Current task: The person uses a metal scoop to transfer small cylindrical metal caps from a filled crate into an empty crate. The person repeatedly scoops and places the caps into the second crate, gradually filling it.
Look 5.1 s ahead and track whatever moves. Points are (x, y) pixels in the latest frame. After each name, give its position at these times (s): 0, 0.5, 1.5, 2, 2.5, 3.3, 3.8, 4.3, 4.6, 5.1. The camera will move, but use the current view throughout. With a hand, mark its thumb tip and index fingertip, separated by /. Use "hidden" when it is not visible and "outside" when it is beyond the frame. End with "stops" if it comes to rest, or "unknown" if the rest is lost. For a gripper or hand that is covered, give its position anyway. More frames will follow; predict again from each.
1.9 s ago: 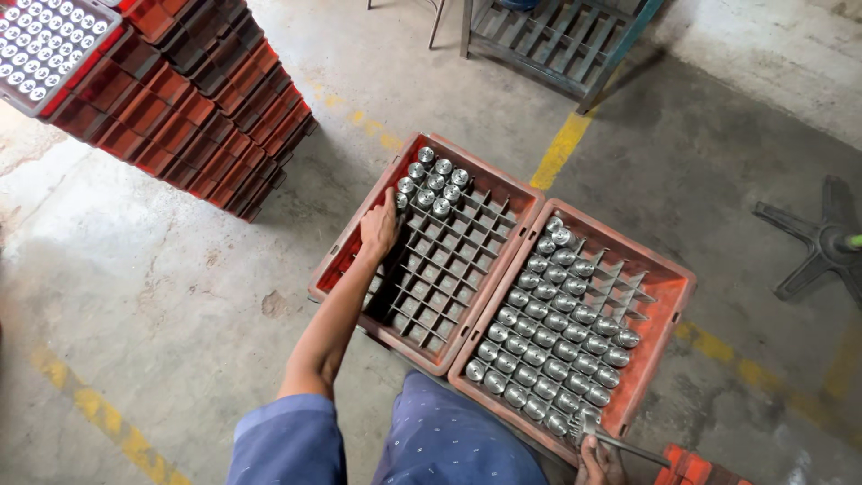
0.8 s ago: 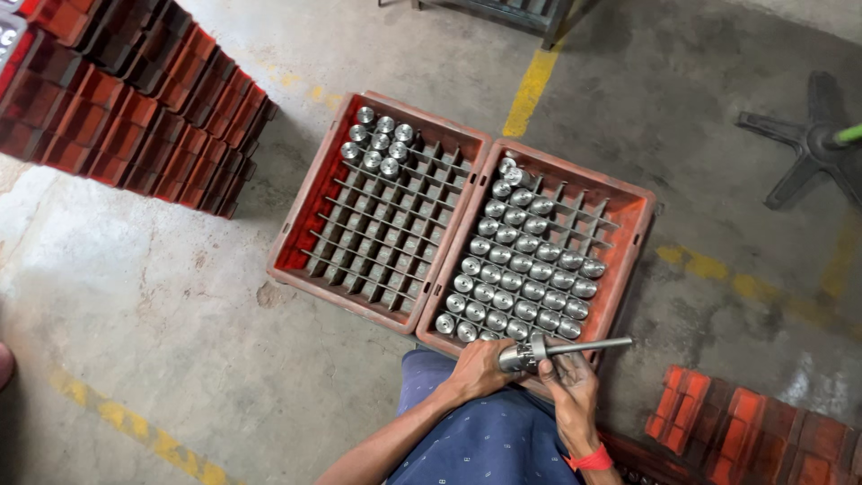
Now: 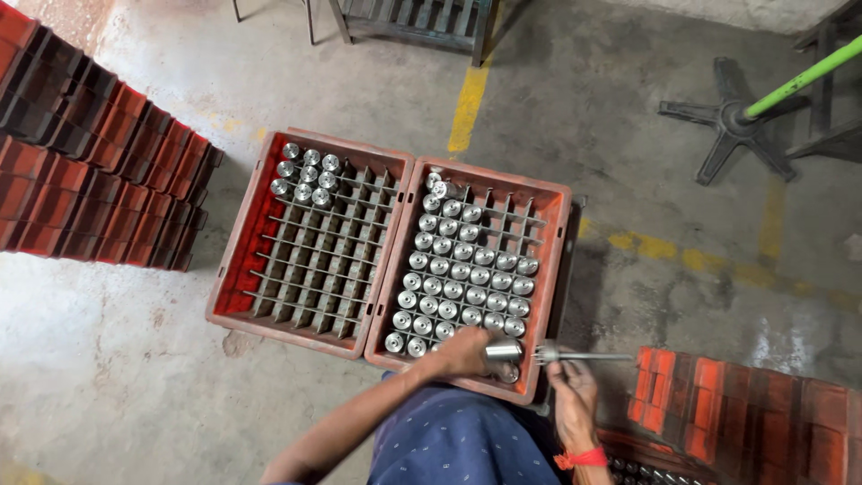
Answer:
metal pin gauge with long handle: (572, 356) (600, 367) (541, 350) (523, 341) (532, 346) (582, 354) (574, 365) (528, 324) (517, 343) (615, 340)
shiny metal cylinder: (502, 350) (473, 192) stops
shiny metal cylinder: (321, 197) (321, 197) (349, 248) (466, 351) (490, 356) (491, 238) stops
shiny metal cylinder: (303, 193) (303, 193) (303, 193) (303, 193) (303, 193) (303, 193) (311, 195) (434, 315) (469, 356) (484, 267)
left hand: (505, 371)/(502, 338) (458, 217)/(466, 190) (395, 248)/(387, 252) (469, 363)/(474, 335) (494, 373)/(495, 346) (442, 234)/(440, 217) (338, 204)/(318, 187) (461, 326)/(453, 316) (482, 372)/(485, 349) (498, 283)/(483, 260)
right hand: (549, 368)/(555, 352) (580, 371)/(586, 361) (519, 362)/(527, 343) (499, 360)/(506, 335) (511, 366)/(518, 340) (560, 361)/(565, 348) (553, 365)/(560, 351) (506, 343)/(512, 322) (497, 364)/(504, 337) (589, 347)/(596, 337)

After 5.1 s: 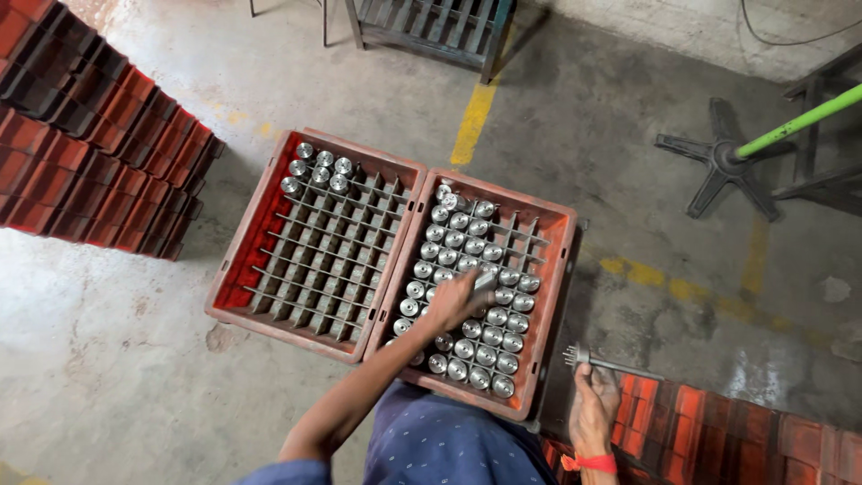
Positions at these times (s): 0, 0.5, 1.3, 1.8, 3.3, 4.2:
metal pin gauge with long handle: (603, 362) (577, 378) (548, 382) (515, 347) (575, 395) (513, 338)
shiny metal cylinder: (483, 280) (500, 234) stops
shiny metal cylinder: (290, 186) (290, 186) (281, 200) (457, 370) (508, 217) (508, 217)
shiny metal cylinder: (338, 183) (338, 183) (338, 183) (338, 183) (345, 185) (460, 354)
left hand: (493, 297)/(480, 273) (458, 257)/(469, 229) (311, 216)/(296, 199) (471, 395)/(471, 377) (366, 197)/(343, 171) (467, 368)/(463, 348)
right hand: (578, 367)/(585, 358) (556, 383)/(561, 371) (525, 379)/(532, 364) (498, 371)/(500, 343) (541, 391)/(549, 376) (492, 359)/(498, 335)

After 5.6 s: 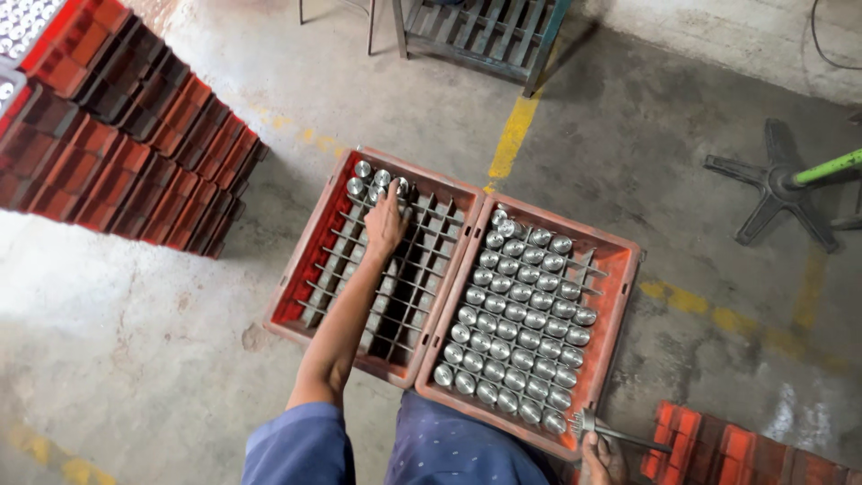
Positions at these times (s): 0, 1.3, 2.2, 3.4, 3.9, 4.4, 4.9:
metal pin gauge with long handle: (613, 432) (554, 401) (624, 425) (556, 378) (561, 393) (589, 404) (594, 402)
shiny metal cylinder: (401, 187) (510, 409) (585, 293) (591, 298) stops
shiny metal cylinder: (376, 194) (376, 194) (376, 194) (450, 312) (510, 399) (534, 406) (530, 394)
left hand: (413, 206)/(394, 173) (514, 423)/(510, 398) (555, 295)/(573, 281) (475, 318)/(464, 319) (508, 411)/(509, 389) (519, 414)/(524, 393) (508, 405)/(519, 380)
right hand: (584, 422)/(590, 407) (531, 419)/(535, 391) (599, 427)/(605, 416) (533, 390)/(541, 369) (536, 408)/(542, 381) (562, 414)/(569, 393) (569, 412)/(575, 391)

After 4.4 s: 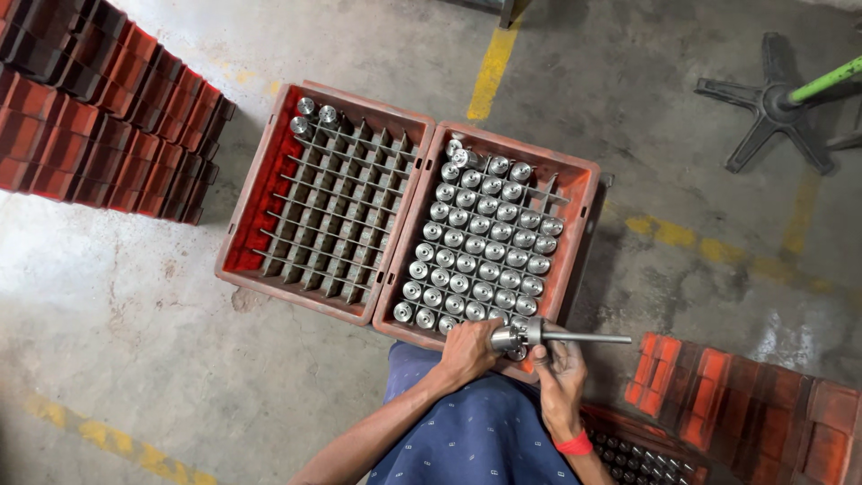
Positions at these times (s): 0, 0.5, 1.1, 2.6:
metal pin gauge with long handle: (562, 335) (569, 334) (602, 356) (524, 312)
shiny metal cylinder: (505, 339) (502, 330) (529, 197) (548, 198)
shiny metal cylinder: (299, 125) (299, 125) (299, 125) (459, 326)
left hand: (496, 351)/(501, 331) (486, 344)/(497, 319) (524, 191)/(528, 186) (477, 341)/(472, 328)
right hand: (535, 347)/(543, 326) (544, 346)/(552, 325) (575, 359)/(582, 347) (501, 335)/(507, 305)

